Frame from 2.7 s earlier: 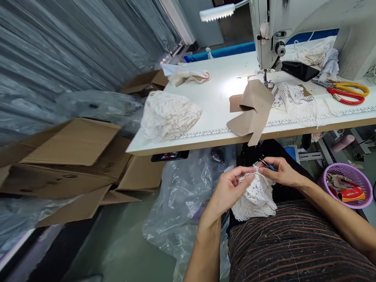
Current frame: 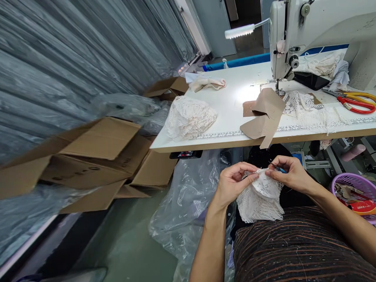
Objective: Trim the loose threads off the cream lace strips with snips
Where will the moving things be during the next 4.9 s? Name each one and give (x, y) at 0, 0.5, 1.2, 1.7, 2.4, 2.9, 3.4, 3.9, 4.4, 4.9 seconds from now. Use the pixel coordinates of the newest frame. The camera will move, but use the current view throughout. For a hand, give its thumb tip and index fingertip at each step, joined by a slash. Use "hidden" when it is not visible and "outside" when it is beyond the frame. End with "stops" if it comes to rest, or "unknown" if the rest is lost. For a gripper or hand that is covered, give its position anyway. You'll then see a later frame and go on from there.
blue thread snips: (280, 169) (280, 170) (308, 175) (357, 105) (367, 99) stops
cream lace piece: (264, 185) (264, 185) (286, 188) (290, 179) (289, 181) (299, 178) (310, 201) (286, 183) (279, 179) (279, 178)
cream openwork lace piece: (323, 118) (323, 118) (323, 118) (323, 118) (323, 118) (375, 84) (290, 161) (278, 178) (290, 183) (289, 183)
left hand: (261, 176)/(257, 173) (259, 174)/(253, 173) (279, 177)/(281, 181) (287, 168)/(289, 170) (284, 170)/(286, 172) (298, 169)/(296, 169) (307, 193)/(307, 197) (284, 178)/(278, 181) (277, 176)/(276, 179) (275, 176)/(277, 174)
right hand: (262, 173)/(270, 174) (261, 174)/(270, 174) (287, 178)/(294, 179) (353, 106)/(351, 102) (335, 113)/(334, 119) outside (299, 152)/(295, 155) (287, 180)/(285, 183) (283, 173)/(281, 176) (282, 175)/(279, 175)

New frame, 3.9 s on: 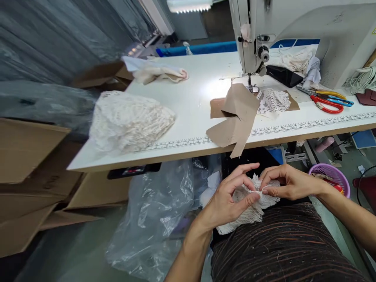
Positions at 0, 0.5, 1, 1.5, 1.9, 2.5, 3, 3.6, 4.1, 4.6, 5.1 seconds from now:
cream lace piece: (263, 197) (256, 191) (255, 191) (255, 192) (255, 192) (253, 191) (252, 190) (253, 192) (250, 200) (255, 195) (255, 192)
cream openwork lace piece: (254, 190) (267, 193) (267, 194) (268, 195) (268, 195) (268, 195) (267, 198) (267, 202) (267, 201) (269, 199) (272, 198)
left hand: (259, 192)/(254, 194) (253, 189)/(253, 190) (250, 189)/(253, 186) (251, 187)/(255, 187) (251, 190)/(252, 187) (248, 182)/(241, 170) (243, 184)/(246, 181) (247, 189)/(247, 189) (247, 192)/(240, 194) (246, 187)/(235, 175) (243, 178)/(239, 169)
right hand: (263, 194)/(261, 196) (259, 185)/(257, 188) (258, 187)/(254, 189) (260, 186)/(256, 189) (262, 186)/(257, 188) (261, 186)/(257, 189) (258, 184)/(257, 187) (254, 187)/(257, 189) (254, 193)/(259, 197) (257, 184)/(254, 178) (262, 179)/(261, 175)

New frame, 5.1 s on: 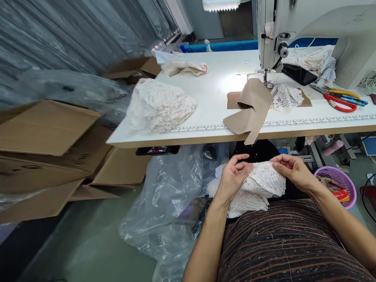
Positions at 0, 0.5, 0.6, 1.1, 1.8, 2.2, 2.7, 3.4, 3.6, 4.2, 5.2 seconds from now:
cream lace piece: (263, 179) (259, 181) (253, 185) (251, 182) (260, 181) (259, 176) (259, 174) (258, 174) (259, 177) (324, 114) (333, 112)
cream openwork lace piece: (278, 186) (277, 188) (274, 189) (275, 188) (275, 189) (276, 189) (276, 189) (274, 189) (271, 191) (278, 177) (278, 177)
tan fabric pieces: (251, 110) (251, 110) (251, 110) (251, 110) (251, 110) (251, 110) (251, 110) (251, 110) (251, 110) (251, 110) (232, 90)
left hand: (254, 164)/(249, 158) (244, 179)/(245, 169) (237, 183)/(238, 175) (232, 177)/(235, 177) (260, 163)/(265, 161) (254, 160)/(255, 159) (253, 157)/(254, 158) (252, 157)/(253, 159) (251, 161)/(252, 160) (280, 154)/(283, 152) (245, 105)/(249, 97)
right hand: (271, 166)/(270, 164) (267, 162)/(269, 161) (262, 168)/(262, 167) (259, 166)/(255, 164) (258, 168)/(257, 167) (259, 167)/(256, 165) (260, 169)/(257, 167) (259, 167)/(256, 164) (259, 163)/(255, 162) (338, 91)/(326, 96) (303, 81)/(293, 81)

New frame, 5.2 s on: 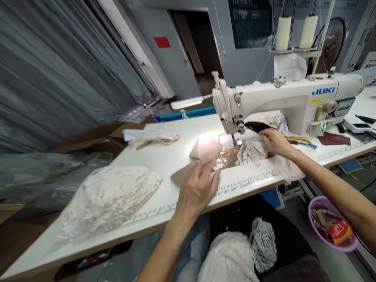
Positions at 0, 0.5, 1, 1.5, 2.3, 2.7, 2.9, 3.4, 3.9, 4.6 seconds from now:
cream openwork lace piece: (263, 244) (265, 243) (264, 238) (257, 243) (251, 267) (246, 260) (245, 257) (247, 256) (246, 258) (233, 257)
small cream lace piece: (253, 150) (256, 149) (281, 223) (269, 235) (261, 253) (257, 250) (256, 247) (259, 246) (259, 248) (256, 224)
left hand: (216, 169)/(218, 160) (257, 222)/(261, 216) (266, 220)/(261, 219) (264, 227)/(257, 227) (261, 250)/(259, 251) (249, 248)/(247, 248) (248, 246)/(242, 246) (248, 242)/(236, 231) (246, 243)/(239, 228) (227, 250)/(232, 231)
right hand: (264, 135)/(258, 135) (259, 134)/(262, 137) (280, 226)/(277, 222) (261, 232)/(258, 229) (263, 256)/(268, 256) (259, 249)/(259, 249) (257, 244)/(261, 245) (254, 244)/(262, 237) (251, 249)/(261, 237) (257, 209)/(259, 198)

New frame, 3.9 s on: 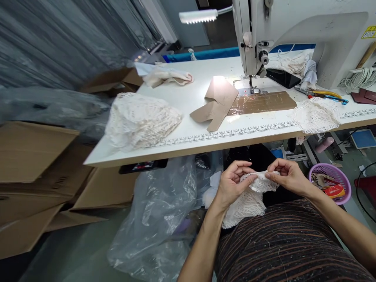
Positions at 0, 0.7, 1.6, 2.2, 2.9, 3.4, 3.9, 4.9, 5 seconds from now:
cream openwork lace piece: (257, 183) (249, 176) (252, 123) (254, 121) (255, 119) (258, 119) (260, 122) (265, 118) (263, 119)
small cream lace piece: (268, 181) (272, 159) (276, 118) (272, 120) (274, 119) (273, 120) (268, 122) (286, 95) (286, 95)
left hand: (258, 175)/(251, 166) (244, 172)/(246, 164) (274, 85)/(267, 91) (262, 96)/(254, 99) (244, 103)/(242, 114) (245, 114)/(241, 113) (247, 119)/(244, 116) stops
right hand: (263, 177)/(270, 175) (275, 145)/(275, 141) (267, 102)/(273, 102) (268, 104)/(272, 103) (273, 100)/(276, 100) (272, 101)/(275, 101) (267, 112)/(267, 102) (308, 78)/(305, 82) (314, 93)/(311, 97)

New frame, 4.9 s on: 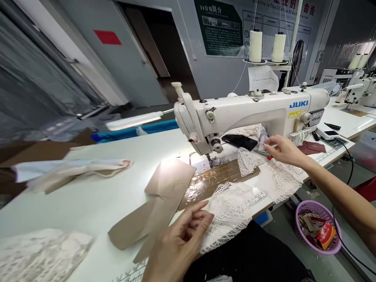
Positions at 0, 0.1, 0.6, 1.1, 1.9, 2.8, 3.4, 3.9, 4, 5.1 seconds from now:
cream lace piece: (281, 179) (281, 179) (281, 179) (281, 179) (281, 179) (295, 211) outside outside outside outside
cream openwork lace piece: (230, 210) (228, 212) (228, 217) (238, 219) outside outside outside outside outside outside
left hand: (210, 214)/(208, 204) (210, 214)/(208, 205) (226, 180)/(224, 185) (233, 193)/(232, 196) (238, 277)/(230, 254) outside outside outside outside outside
right hand: (264, 146)/(262, 148) (273, 154)/(271, 156) (278, 159)/(277, 161) (279, 158)/(277, 161) (284, 154)/(282, 154) (278, 206)/(273, 198) outside outside outside outside

